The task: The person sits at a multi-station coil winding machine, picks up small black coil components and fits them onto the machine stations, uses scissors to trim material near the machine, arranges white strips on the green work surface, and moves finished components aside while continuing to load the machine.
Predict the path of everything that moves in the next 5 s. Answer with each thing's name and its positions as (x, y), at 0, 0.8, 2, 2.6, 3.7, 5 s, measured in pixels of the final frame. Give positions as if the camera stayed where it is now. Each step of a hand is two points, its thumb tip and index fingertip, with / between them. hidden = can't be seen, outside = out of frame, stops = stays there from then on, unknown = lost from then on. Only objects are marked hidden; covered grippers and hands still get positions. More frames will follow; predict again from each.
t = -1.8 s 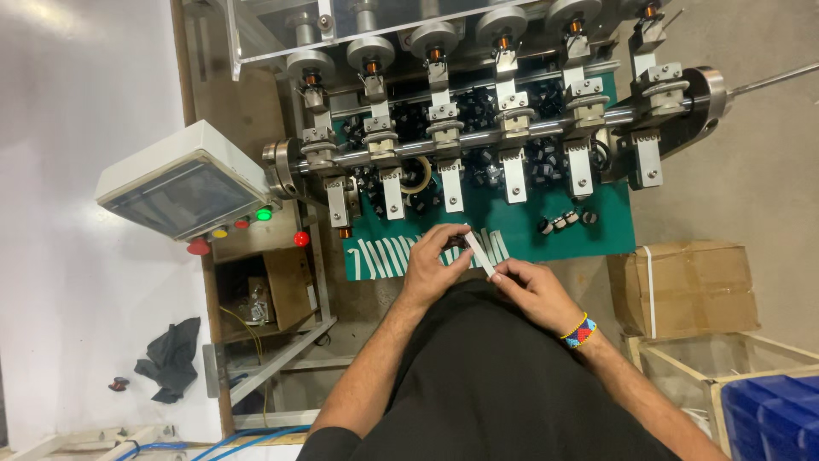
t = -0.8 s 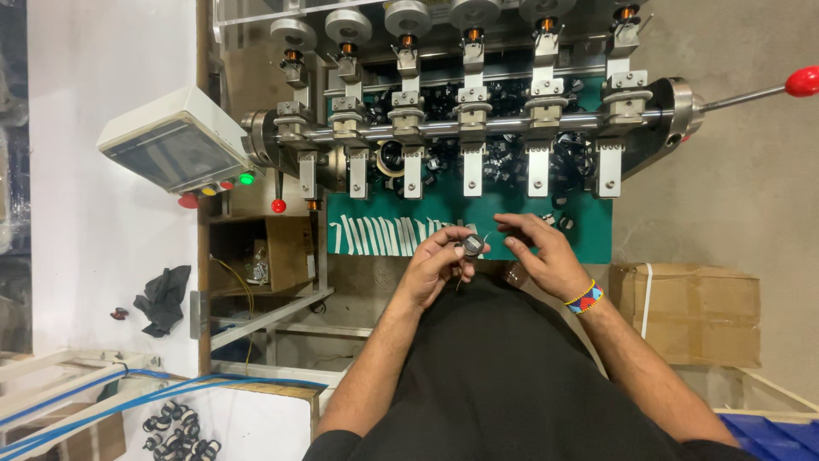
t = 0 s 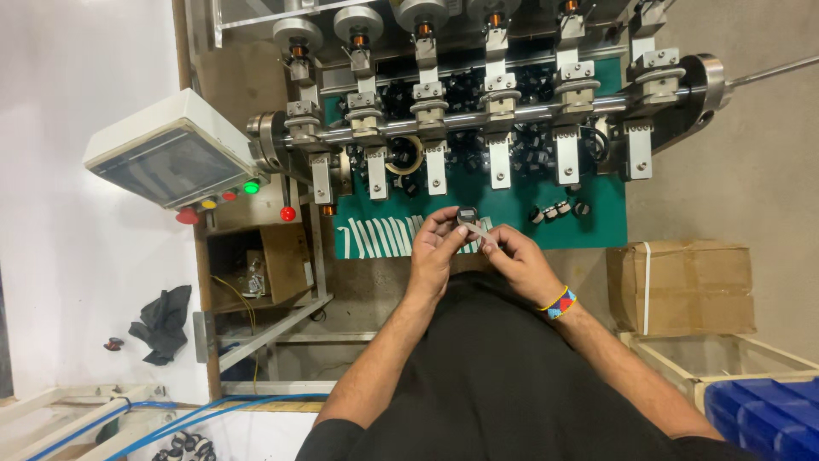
small black coil with white tape: (467, 216) (454, 205) (512, 231) (533, 246) hidden hidden
copper-wound black coil: (329, 210) (329, 210) (329, 210) (329, 210) (329, 210) (447, 226)
left hand: (461, 230)/(458, 211) (449, 212)/(450, 202) (499, 236)/(510, 221) (517, 250)/(518, 214) (352, 213)/(352, 210) (444, 231)/(458, 217)
right hand: (487, 246)/(485, 248) (456, 249)/(463, 243) (526, 222)/(522, 217) (536, 260)/(530, 236) (378, 225)/(375, 207) (469, 242)/(469, 244)

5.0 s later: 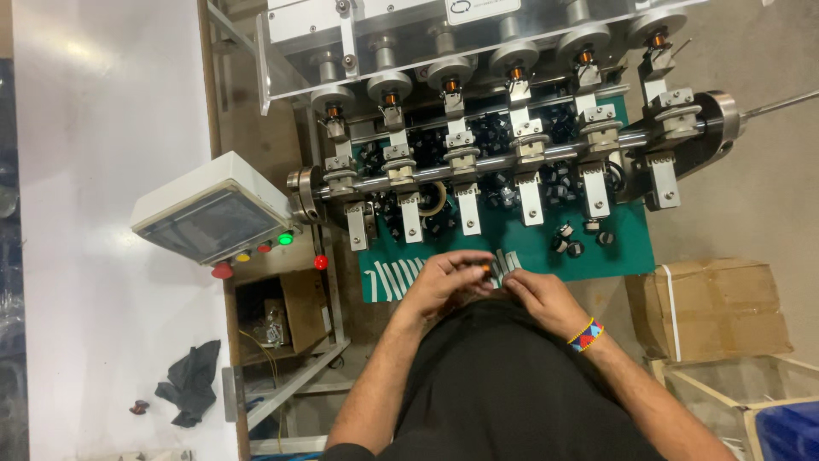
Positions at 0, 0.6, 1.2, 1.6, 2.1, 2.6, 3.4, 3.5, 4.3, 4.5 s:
copper-wound black coil: (489, 269) (502, 255) (471, 284) (479, 275) (463, 274) (476, 269) (557, 273) (569, 273) (597, 250) (585, 252)
white tape strip: hidden (519, 263) (518, 269) (488, 302) (480, 291) hidden hidden hidden hidden hidden
left hand: (482, 273)/(492, 258) (502, 267)/(491, 248) (474, 294)/(466, 274) (485, 289)/(478, 259) (471, 286)/(469, 264) (461, 274)/(472, 262) (549, 289)/(543, 237) (559, 288)/(554, 237) (535, 239)/(509, 202) (530, 219)/(509, 177)
right hand: (507, 282)/(505, 284) (509, 292)/(510, 302) (510, 253)/(511, 249) (496, 291)/(493, 278) (493, 306)/(490, 301) (498, 278)/(501, 274) (562, 265)/(560, 261) (575, 264)/(572, 260) (581, 256)/(596, 251) (584, 281)/(594, 275)

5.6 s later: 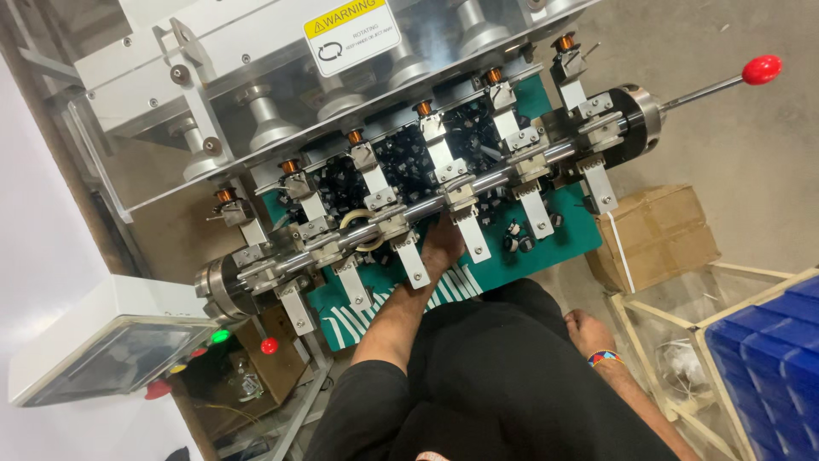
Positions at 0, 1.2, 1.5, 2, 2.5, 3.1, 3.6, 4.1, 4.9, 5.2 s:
empty black bobbin: hidden hidden hidden hidden hidden (586, 251) (539, 241) stops
empty black bobbin: hidden hidden hidden hidden hidden hidden hidden (495, 279) (480, 256) (483, 257)
empty black bobbin: hidden hidden hidden hidden hidden hidden hidden hidden (422, 315) (436, 300)
left hand: (470, 235)/(471, 205) (423, 257)/(440, 251) (471, 256)/(474, 252) (515, 239)/(524, 248) (556, 267)/(551, 245) (540, 258)/(539, 235) (478, 274)/(468, 259) (490, 280)/(481, 254) (435, 299)/(425, 282) (442, 300)/(430, 284)
right hand: (561, 308)/(562, 308) (467, 235)/(467, 218) (489, 268)/(486, 246) (528, 240)/(514, 222) (564, 223)/(555, 214) (539, 238)/(526, 235) (515, 228)/(503, 226) (489, 266)/(480, 259) (485, 244)/(480, 239) (449, 283)/(443, 276)

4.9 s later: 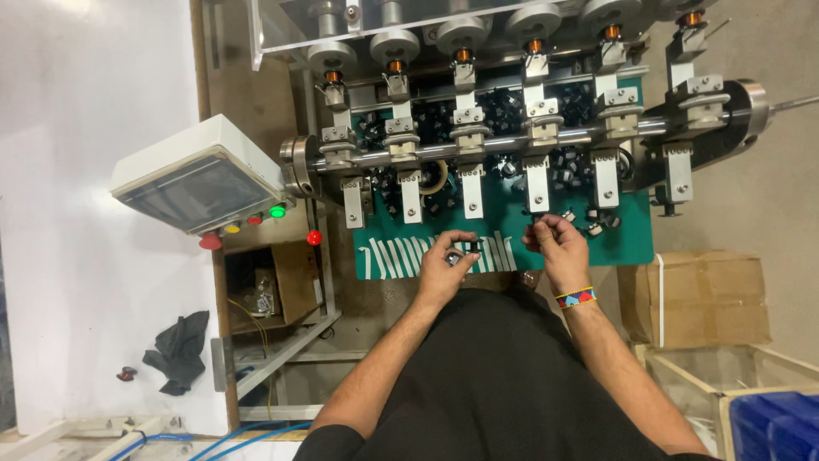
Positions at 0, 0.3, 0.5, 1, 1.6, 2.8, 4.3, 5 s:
empty black bobbin: (471, 246) (486, 242) (475, 230) stops
empty black bobbin: hidden hidden hidden (424, 252) (414, 233) (409, 228) stops
empty black bobbin: (453, 259) (457, 258) (435, 280) (415, 280) (391, 280) (359, 235) (351, 229) (351, 229)
bunch of taped black coils: (591, 223) (591, 223) (591, 223) (591, 223) (591, 223) (591, 223) (559, 221) (552, 224)
left hand: (478, 256)/(472, 238) (483, 260)/(477, 242) (452, 263)/(448, 244) (443, 257)/(438, 244) (407, 260)/(415, 259) (373, 270)/(363, 257) (435, 328)/(432, 340) (450, 336)/(443, 343)
right hand: (541, 224)/(536, 220) (494, 250)/(489, 244) (489, 236)/(485, 231) (476, 239)/(461, 245) (433, 231)/(433, 232) (378, 230)/(375, 234) (540, 234)/(531, 212) (543, 239)/(532, 216)

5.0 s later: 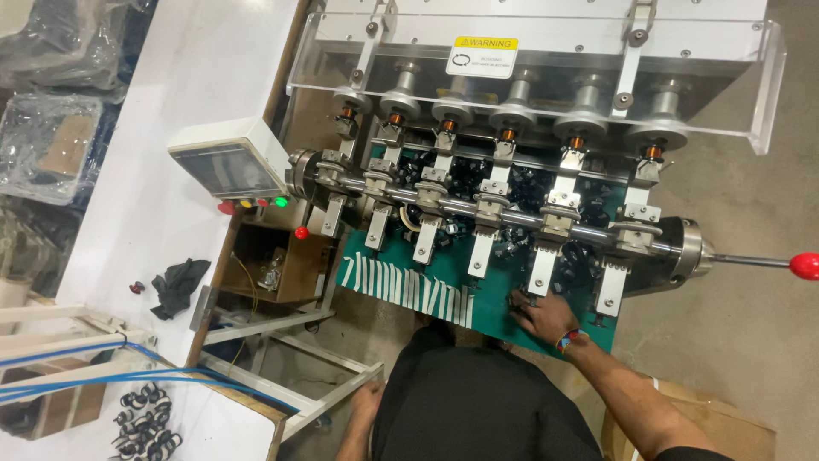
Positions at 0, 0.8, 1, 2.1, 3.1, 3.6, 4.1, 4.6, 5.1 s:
bunch of taped black coils: (527, 302) (515, 288) (487, 288) (165, 409) stops
black cloth rag: (178, 287) (178, 287) (178, 287) (178, 287) (333, 321) (400, 287) (477, 291) (426, 298) (518, 321)
left hand: (396, 369)/(390, 374) (368, 378)/(363, 388) (351, 387)/(352, 397) (210, 367)/(214, 353) (321, 344)/(307, 305) (379, 320)/(412, 301) (431, 318)/(445, 303) (426, 295)/(427, 271) (440, 323)/(441, 303)
right hand: (512, 313)/(509, 288) (497, 294)/(506, 272) (466, 293)/(473, 280) (254, 373)/(246, 359) (341, 292)/(323, 299) (385, 308)/(398, 282) (474, 287)/(455, 283) (442, 307)/(424, 309) (500, 318)/(520, 326)

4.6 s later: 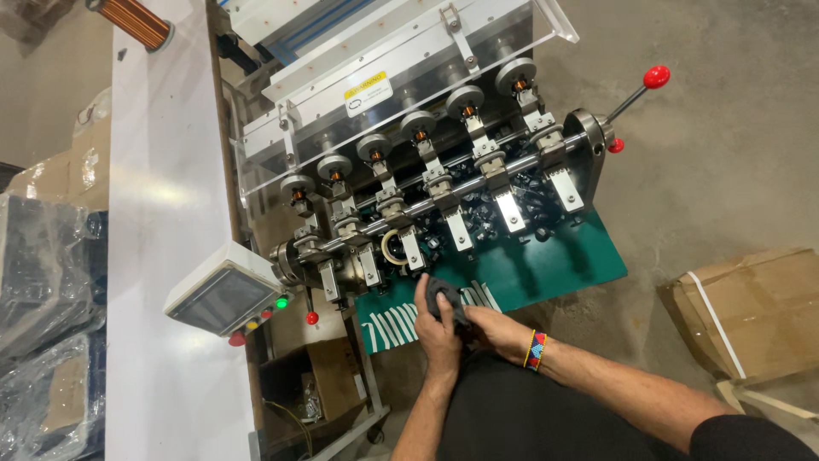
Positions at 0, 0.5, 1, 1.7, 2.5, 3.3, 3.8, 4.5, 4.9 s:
black cloth rag: (445, 305) (532, 280) (517, 267) (521, 288) (389, 375) (226, 447) stops
roll of masking tape: (398, 247) (398, 247) (398, 247) (398, 247) (398, 247) (401, 297) (482, 315) (557, 329) (557, 317)
left hand: (441, 296)/(431, 280) (472, 323)/(463, 309) (435, 379)/(425, 366) (446, 357)/(439, 344) (379, 392)/(357, 369) (367, 349)/(354, 331) (474, 319)/(467, 313) (532, 282)/(526, 276) (533, 265)/(529, 264)
right hand: (463, 304)/(450, 317) (517, 287)/(539, 285) (501, 262)/(510, 245) (507, 275)/(512, 263) (427, 331)/(416, 317) (404, 317)/(407, 302) (475, 330)/(482, 323) (548, 311)/(544, 335) (545, 297)/(544, 320)

